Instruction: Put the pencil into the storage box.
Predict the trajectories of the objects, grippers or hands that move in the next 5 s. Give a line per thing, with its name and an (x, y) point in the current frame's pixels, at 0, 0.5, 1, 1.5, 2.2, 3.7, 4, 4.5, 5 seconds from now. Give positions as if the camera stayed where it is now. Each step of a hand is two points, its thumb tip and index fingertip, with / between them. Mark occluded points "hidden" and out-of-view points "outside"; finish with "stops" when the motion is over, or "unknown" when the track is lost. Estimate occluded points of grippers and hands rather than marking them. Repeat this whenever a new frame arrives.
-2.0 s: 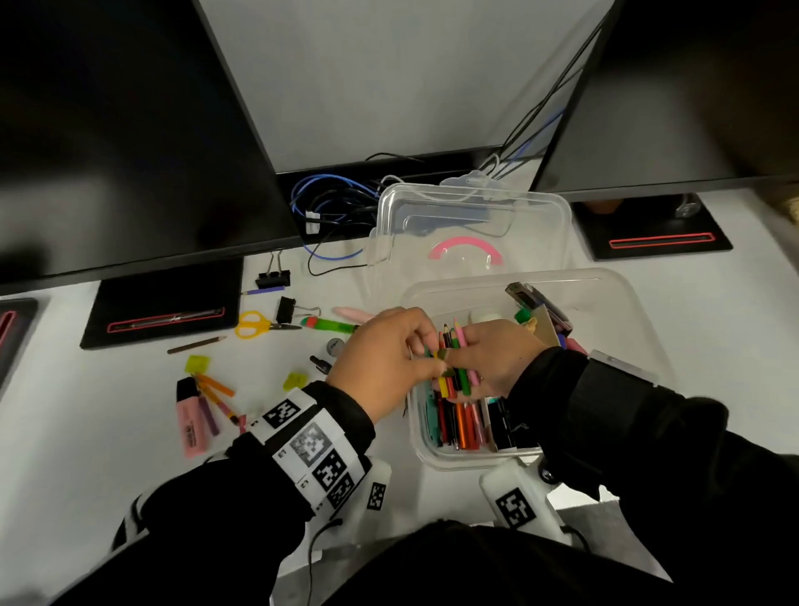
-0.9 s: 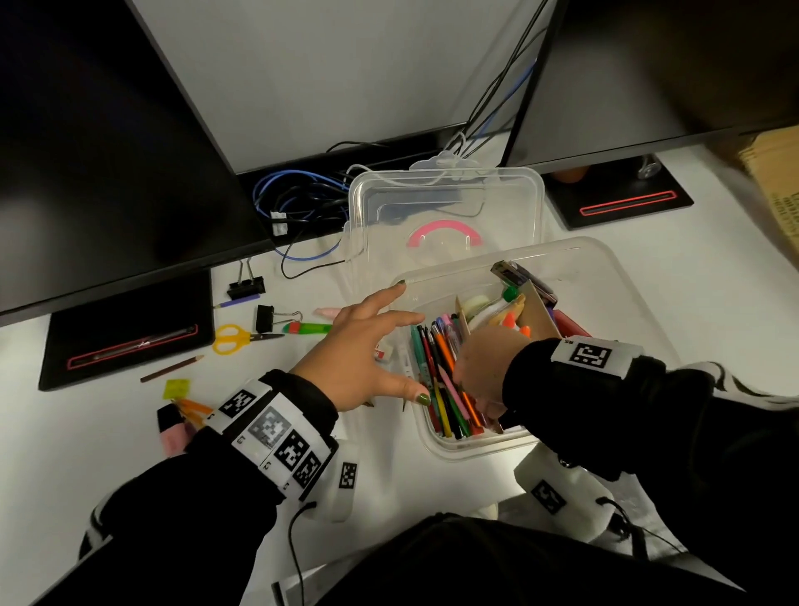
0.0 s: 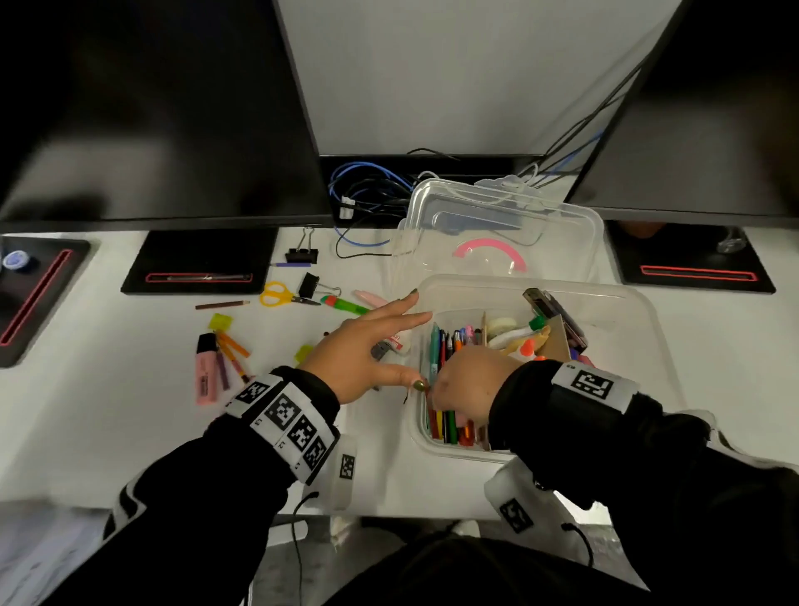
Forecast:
short orange and purple pencils: (230, 354) (230, 354) (229, 343) (227, 345) (272, 368) (319, 371) (329, 375) (315, 368) (292, 349)
short brown pencil: (221, 305) (221, 305) (221, 305) (218, 306) (303, 362) (382, 371) (368, 372) (362, 399) (328, 392)
short blue pencil: hidden hidden (385, 347) (385, 347) (385, 347) (396, 351) (378, 364) (367, 361) (314, 390)
yellow pencil sharpener: (220, 322) (220, 322) (220, 322) (220, 322) (297, 348) (315, 337) stops
left hand: (423, 378)/(432, 308) (245, 357)/(264, 348) (231, 380)/(255, 349) (236, 381)/(250, 344) (260, 384)/(293, 380) (315, 357)/(319, 355) (325, 367)/(329, 363) (301, 364)/(306, 367) (283, 351)/(276, 359)
right hand: (431, 394)/(441, 399) (331, 340)/(337, 349) (255, 347)/(255, 323) (237, 321)/(224, 302) (313, 356)/(314, 350) (388, 393)/(399, 383) (369, 394)/(375, 393) (365, 387)/(364, 383) (320, 417)/(327, 405)

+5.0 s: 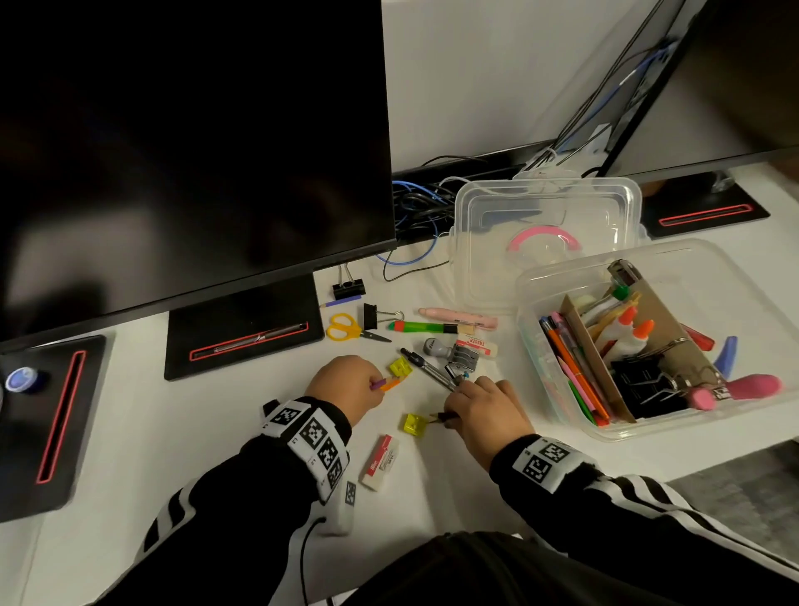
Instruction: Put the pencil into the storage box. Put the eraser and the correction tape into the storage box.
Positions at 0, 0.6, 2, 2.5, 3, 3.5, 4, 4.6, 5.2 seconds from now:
short orange and purple pencils: (385, 385) (448, 327) (577, 333) (571, 367) (567, 379) hidden hidden hidden hidden
short brown pencil: (439, 416) (479, 332) (602, 314) (591, 342) hidden hidden hidden hidden hidden
short blue pencil: (443, 417) (477, 374) (603, 353) (595, 372) (595, 391) (574, 387) stops
white eraser with red sleeve: (380, 461) (380, 461) (380, 461) (380, 461) (380, 461) (380, 461) (380, 461) (384, 453) (388, 446)
left hand: (377, 389)/(374, 400) (440, 337)/(444, 327) (585, 339)/(570, 327) (581, 333)/(557, 324) (565, 336)/(548, 330) (558, 335)/(552, 330) (556, 334)/(553, 325) (407, 419)/(390, 409) (398, 462)/(382, 436)
right hand: (443, 444)/(447, 429) (467, 335)/(457, 336) (571, 328)/(558, 328) (570, 351)/(558, 345) (572, 384)/(568, 383) (578, 351)/(564, 354) (590, 389)/(599, 396) (583, 355)/(558, 358) (441, 400)/(419, 389)

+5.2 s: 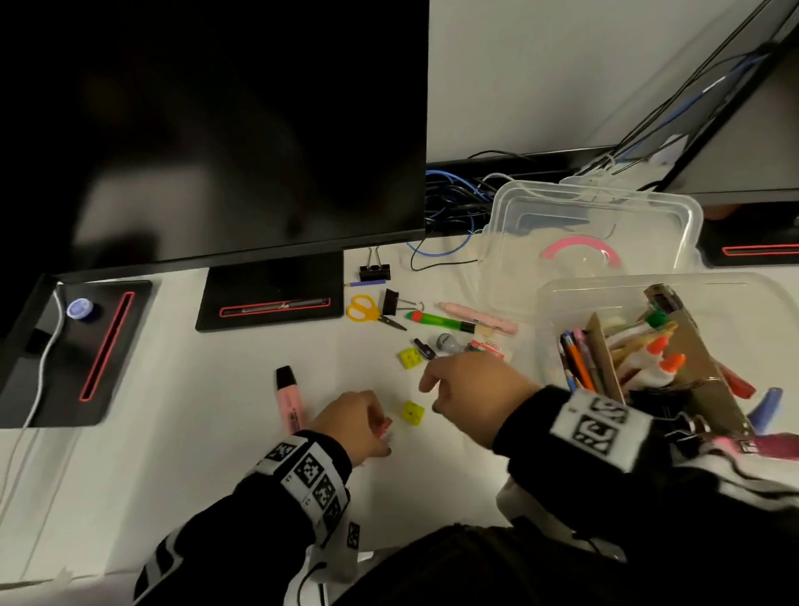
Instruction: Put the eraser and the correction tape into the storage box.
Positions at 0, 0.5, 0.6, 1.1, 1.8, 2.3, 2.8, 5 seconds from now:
yellow pencil sharpener: (409, 357) (409, 357) (404, 357) (411, 364) (465, 417) hidden hidden (610, 432)
yellow pencil sharpener: (412, 412) (405, 398) (402, 377) hidden hidden hidden hidden (616, 444)
white eraser with red sleeve: (385, 430) (368, 391) (364, 380) (358, 343) (491, 332) (503, 342) (498, 343) (488, 405)
white eraser with red sleeve: (489, 350) (489, 350) (489, 350) (489, 350) (489, 350) (497, 356) (496, 353) (485, 401)
left hand: (390, 448)/(380, 420) (378, 399)/(369, 384) (375, 391)/(368, 372) (367, 355)/(362, 337) (476, 340)/(501, 324) (482, 352)/(504, 342) (487, 348)/(502, 334) (478, 416)/(477, 392)
right hand: (438, 396)/(420, 381) (420, 405)/(406, 385) (413, 386)/(401, 360) (417, 374)/(414, 365) (472, 434)/(447, 403) (473, 419)/(474, 422) (491, 479)/(480, 462) unknown

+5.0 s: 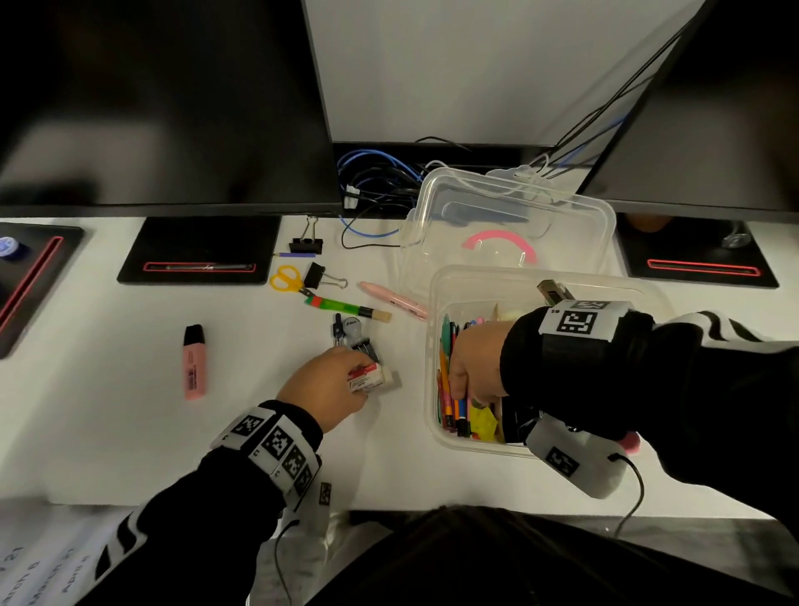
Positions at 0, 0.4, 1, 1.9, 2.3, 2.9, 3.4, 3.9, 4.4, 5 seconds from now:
white eraser with red sleeve: (365, 377) (365, 330) (514, 310) (521, 334) (506, 337) (494, 338) (521, 342) (519, 358) (519, 369) (512, 371)
white eraser with red sleeve: (381, 379) (385, 324) (529, 306) (527, 337) (511, 342) (500, 342) (527, 345) (523, 362) (523, 371) hidden
left hand: (368, 391)/(374, 369) (376, 341)/(386, 307) (523, 339)/(512, 288) (445, 350)/(465, 334) (441, 349)/(461, 336) (440, 351)/(460, 341) stops

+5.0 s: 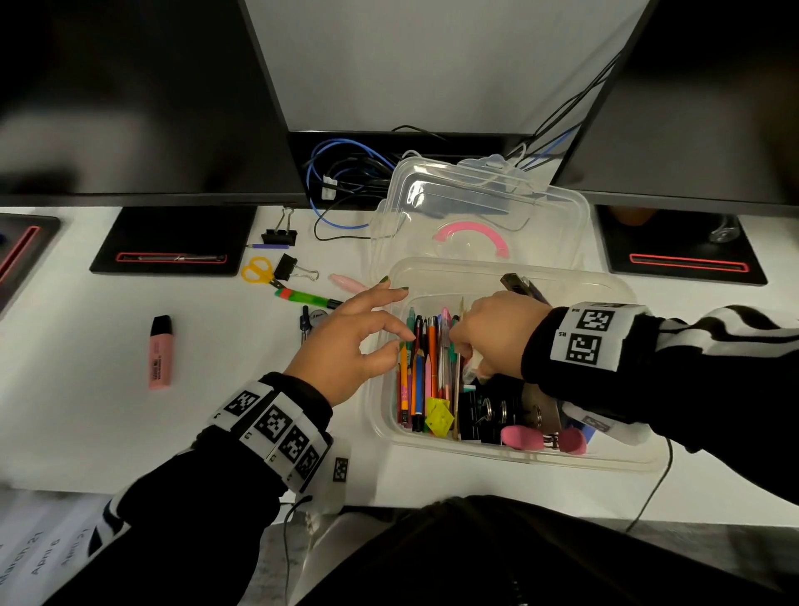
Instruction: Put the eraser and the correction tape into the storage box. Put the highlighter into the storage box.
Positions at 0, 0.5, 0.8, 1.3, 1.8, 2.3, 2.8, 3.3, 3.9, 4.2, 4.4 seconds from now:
pink highlighter: (160, 352) (160, 352) (160, 352) (160, 352) (160, 352) (160, 352) (180, 347) (199, 342) (264, 348) (271, 301) (310, 266)
gray correction tape: hidden hidden hidden hidden hidden (306, 327) (306, 327) (317, 321) (306, 336) (312, 328) (422, 294)
left hand: (395, 345)/(414, 341) (396, 345)/(413, 341) (396, 346)/(413, 342) (396, 345)/(413, 342) (397, 343)/(412, 343) (386, 340)/(394, 298) (171, 339)/(184, 312) (204, 355)/(220, 342) (262, 359)/(282, 325) (285, 313)/(298, 292) (315, 276)/(337, 222)
right hand: (473, 364)/(458, 342) (458, 355)/(470, 338) (467, 352)/(480, 338) (458, 357)/(479, 347) (462, 349)/(465, 336) (444, 307)/(442, 288) (263, 297)/(278, 280) (280, 352)/(303, 314) (291, 356)/(297, 311) (291, 332)/(302, 280) (389, 315)/(405, 253)

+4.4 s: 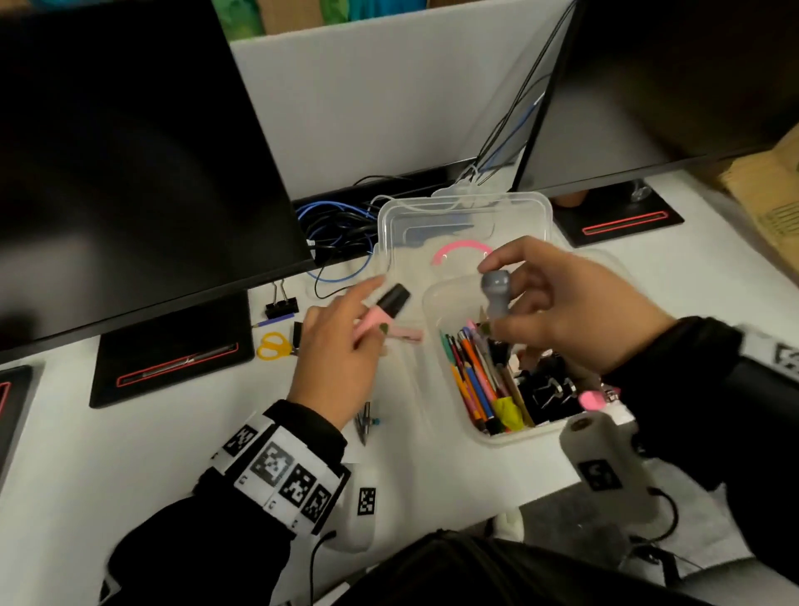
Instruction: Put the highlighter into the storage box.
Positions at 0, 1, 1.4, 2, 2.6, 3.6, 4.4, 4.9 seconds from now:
pink highlighter: (378, 315) (495, 375) (494, 382) (542, 370) stops
gray correction tape: (497, 304) (604, 300) (590, 291) (591, 263) (585, 285) (568, 301) hidden hidden
black and metal stapler: (534, 283) (534, 283) (534, 283) (534, 283) (544, 286) (553, 264) (557, 274) (547, 283)
left hand: (376, 324)/(386, 270) (497, 364)/(488, 329) (489, 362)/(486, 342) (550, 303)/(569, 300) (521, 261)/(526, 258) (550, 242)/(550, 247) (543, 245)/(546, 250) (521, 258)/(523, 264)
right hand: (483, 329)/(478, 274) (611, 300)/(594, 292) (593, 290)/(583, 286) (586, 257)/(573, 244) (581, 284)/(589, 270) (565, 312)/(569, 288) (579, 303)/(542, 303) (590, 309)/(559, 310)

